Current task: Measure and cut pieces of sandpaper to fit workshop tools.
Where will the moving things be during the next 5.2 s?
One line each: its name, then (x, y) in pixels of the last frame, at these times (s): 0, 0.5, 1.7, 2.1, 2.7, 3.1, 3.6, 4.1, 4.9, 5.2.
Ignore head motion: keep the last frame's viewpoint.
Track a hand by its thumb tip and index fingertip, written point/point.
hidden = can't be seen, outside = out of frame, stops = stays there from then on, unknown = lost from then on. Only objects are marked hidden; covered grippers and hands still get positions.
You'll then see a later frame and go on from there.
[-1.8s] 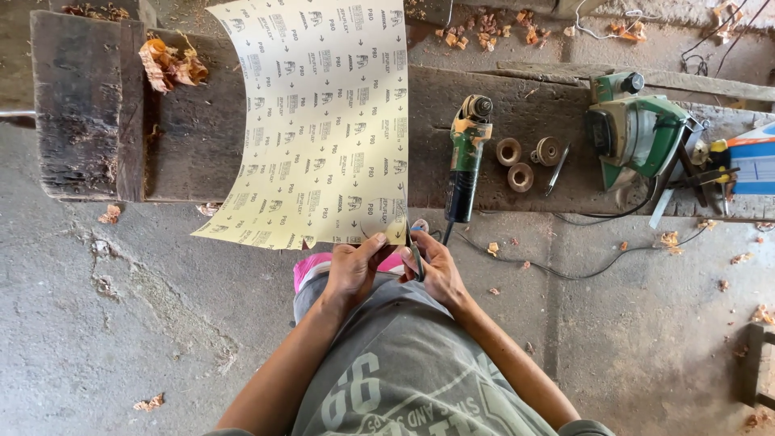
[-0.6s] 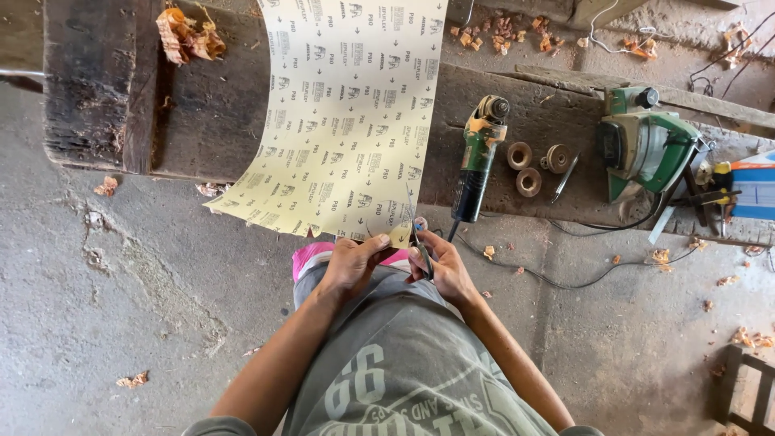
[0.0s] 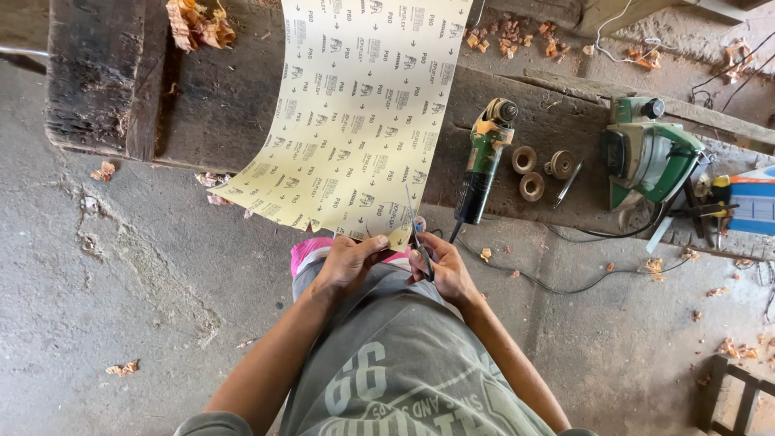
sandpaper sheet with printed yellow backing: (358, 126) (370, 128) (370, 128) (371, 127) (368, 126) (374, 122) (349, 113) (343, 105) (337, 99) (346, 99)
black-handled scissors: (418, 240) (415, 239) (410, 241) (406, 241) (402, 240) (400, 242) (373, 232) (360, 224) stops
left hand: (382, 239)/(390, 234) (376, 244)/(385, 235) (369, 248)/(378, 240) (365, 252)/(373, 246) (360, 251)/(368, 246) (356, 250)/(364, 246) (339, 220)/(340, 217) (328, 217)/(317, 203) (325, 221)/(324, 210) (327, 221)/(327, 210)
right hand: (413, 251)/(405, 237) (414, 253)/(404, 245) (412, 259)/(405, 257) (408, 257)/(402, 259) (405, 258)/(396, 254) (404, 260)/(394, 254) (366, 245)/(360, 239) (358, 232)/(354, 235) (357, 237)/(355, 235) (359, 235)/(361, 238)

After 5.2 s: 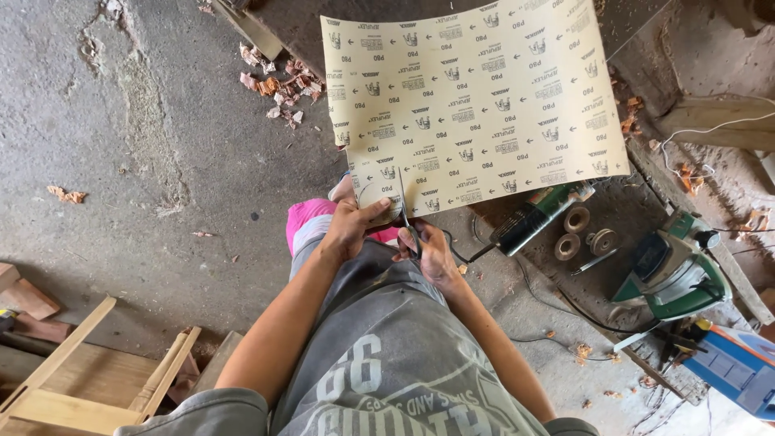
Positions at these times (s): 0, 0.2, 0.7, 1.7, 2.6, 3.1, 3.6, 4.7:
sandpaper sheet with printed yellow backing: (472, 107) (471, 106) (470, 106) (468, 112) (441, 119) (454, 133) (442, 113) (444, 111)
black-handled scissors: (407, 220) (406, 219) (405, 219) (403, 221) (388, 215) (374, 209) stops
left hand: (385, 202)/(387, 191) (385, 202)/(389, 192) (381, 202)/(385, 191) (374, 203)/(381, 197) (338, 159)/(338, 173) (343, 172)/(352, 181) (355, 185)/(360, 191) (355, 177)/(359, 183)
right hand: (404, 231)/(399, 233) (404, 232)/(400, 233) (402, 232)/(399, 233) (404, 235)/(399, 233) (399, 213)/(377, 227) (380, 207)/(368, 220) (379, 217)/(365, 211) (379, 216)/(369, 203)

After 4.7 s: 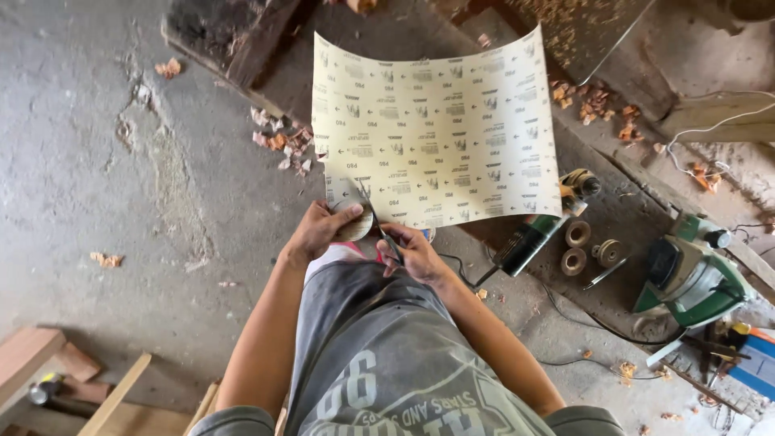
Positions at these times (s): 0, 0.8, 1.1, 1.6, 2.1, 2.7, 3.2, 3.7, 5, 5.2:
sandpaper sheet with printed yellow backing: (436, 136) (451, 105) (448, 93) (463, 96) (454, 93) (449, 93) (457, 100) (405, 81) (470, 73) (457, 85)
black-handled scissors: (380, 228) (384, 179) (392, 179) (406, 175) (404, 177) (406, 179) (405, 175) (495, 190) (505, 208) (505, 208)
round wooden sanding disc: (607, 252) (607, 252) (607, 252) (607, 252) (607, 252) (607, 252) (607, 252) (607, 252) (615, 295) (555, 250)
left hand: (357, 205)/(362, 210) (358, 150)/(362, 152) (355, 150)/(356, 145) (363, 147)/(358, 138) (357, 151)/(349, 141) (357, 156)/(359, 153) (359, 162)/(368, 165) (323, 152)/(323, 148) (368, 169)/(371, 147) (371, 172)/(369, 146)
right hand: (383, 239)/(373, 227) (389, 185)/(369, 188) (396, 187)/(374, 189) (405, 188)/(382, 185) (403, 192)/(377, 186) (412, 194)/(384, 191) (413, 186)/(381, 187) (468, 213)/(482, 195) (628, 301)/(637, 297) (575, 250)/(577, 242)

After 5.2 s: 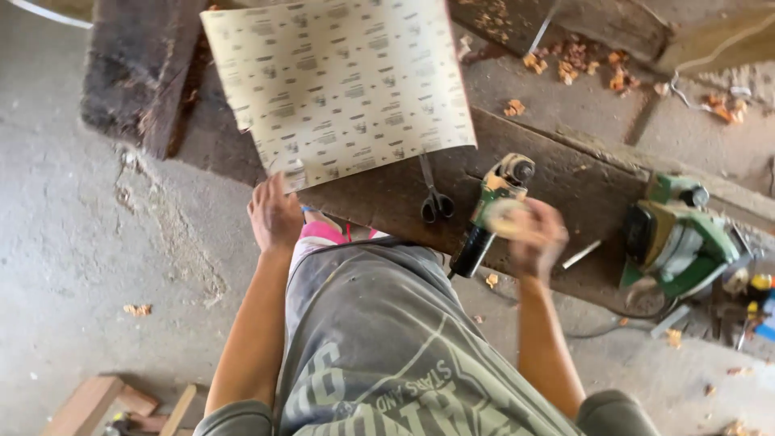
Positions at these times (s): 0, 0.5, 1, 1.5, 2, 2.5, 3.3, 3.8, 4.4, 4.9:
sandpaper sheet with printed yellow backing: (339, 87) (359, 71) stops
round wooden sanding disc: (506, 218) (358, 163) (297, 164) (303, 169) (300, 170) (300, 168) (301, 166) (303, 168) (311, 170) (355, 189)
silver pen: (581, 254) (581, 254) (581, 254) (587, 250) (607, 207) (332, 96) (262, 75) (318, 134) (576, 223) (578, 228)
left hand: (295, 195)/(283, 173) (341, 183)/(326, 146) (318, 179)/(285, 149) (312, 186)/(285, 154) (316, 187)/(285, 157) (315, 185)/(285, 156) (317, 184)/(287, 157) (318, 186)/(286, 158) (334, 184)/(297, 158) (349, 199)/(321, 171)
right hand: (526, 212)/(529, 203) (545, 230)/(553, 225) (605, 248)/(604, 258) (591, 245)/(597, 249) (629, 209)/(636, 211) (379, 120)/(382, 120) (305, 131)/(306, 131) (334, 177)/(332, 169) (578, 231)/(584, 229) (470, 199)/(478, 195)

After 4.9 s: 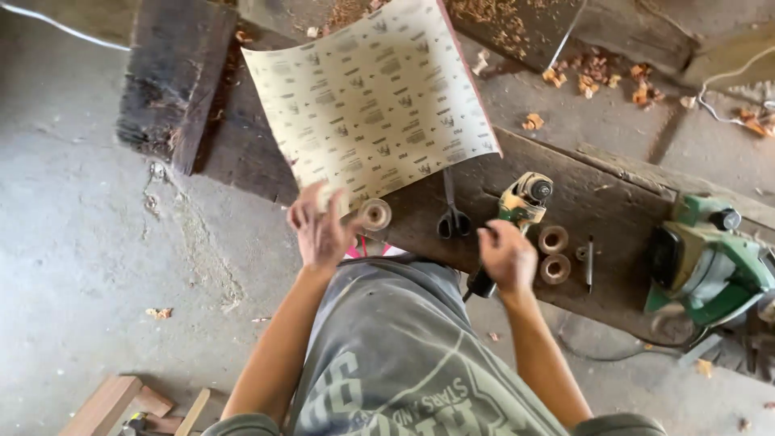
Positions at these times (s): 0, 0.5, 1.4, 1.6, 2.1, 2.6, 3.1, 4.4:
sandpaper sheet with printed yellow backing: (369, 107) (377, 101) (381, 129) (385, 128) (379, 130) (379, 127) stops
black-handled scissors: (452, 211) (452, 204) (370, 221) (366, 217) (350, 216) (339, 210) stops
left hand: (369, 223)/(342, 194) (300, 194)/(311, 190) (295, 196)/(305, 193) (297, 199)/(305, 197) (294, 206)/(305, 205) (296, 211)/(307, 208) (294, 212)/(306, 208) (301, 214)/(313, 213)
right hand: (489, 228)/(496, 223) (451, 220)/(462, 206) (383, 223)/(371, 219) (376, 216)/(365, 219) (358, 218)/(345, 222) (354, 209)/(337, 214) stops

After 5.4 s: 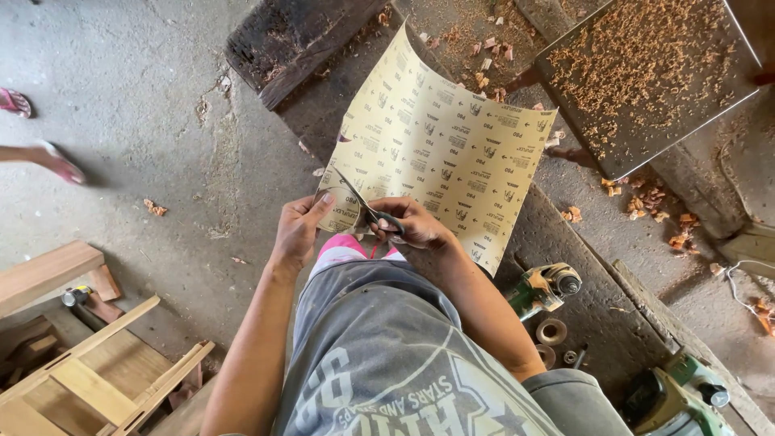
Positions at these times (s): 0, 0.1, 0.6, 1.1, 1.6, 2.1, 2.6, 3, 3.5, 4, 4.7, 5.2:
sandpaper sheet with printed yellow backing: (438, 157) (436, 156) (430, 161) (428, 160) (416, 185) (418, 214) (417, 229) (416, 245) (412, 255) (406, 254) (395, 249) (397, 243)
black-handled scissors: (369, 210) (368, 209) (367, 208) (371, 207) (363, 203) (365, 214) (373, 218) (376, 224) (383, 231) (386, 237) (391, 248) (389, 252)
left hand: (328, 198)/(339, 198) (327, 198)/(339, 199) (330, 202)/(342, 203) (330, 201)/(342, 202) (322, 184)/(332, 185) (331, 196)/(345, 191) (338, 203)/(351, 194) (339, 211)/(354, 206) (344, 220)/(359, 216) (352, 227)/(364, 222) (355, 245)/(364, 235) (356, 251)/(358, 242)
right hand: (382, 222)/(364, 211) (383, 223)/(364, 211) (383, 220)/(363, 211) (386, 220)/(367, 209) (368, 223)/(356, 204) (371, 233)/(362, 211) (377, 239)/(370, 215) (382, 245)/(375, 221) (388, 252)/(381, 225) (394, 258)/(386, 232) (397, 268)/(389, 244) (397, 274)/(389, 250)

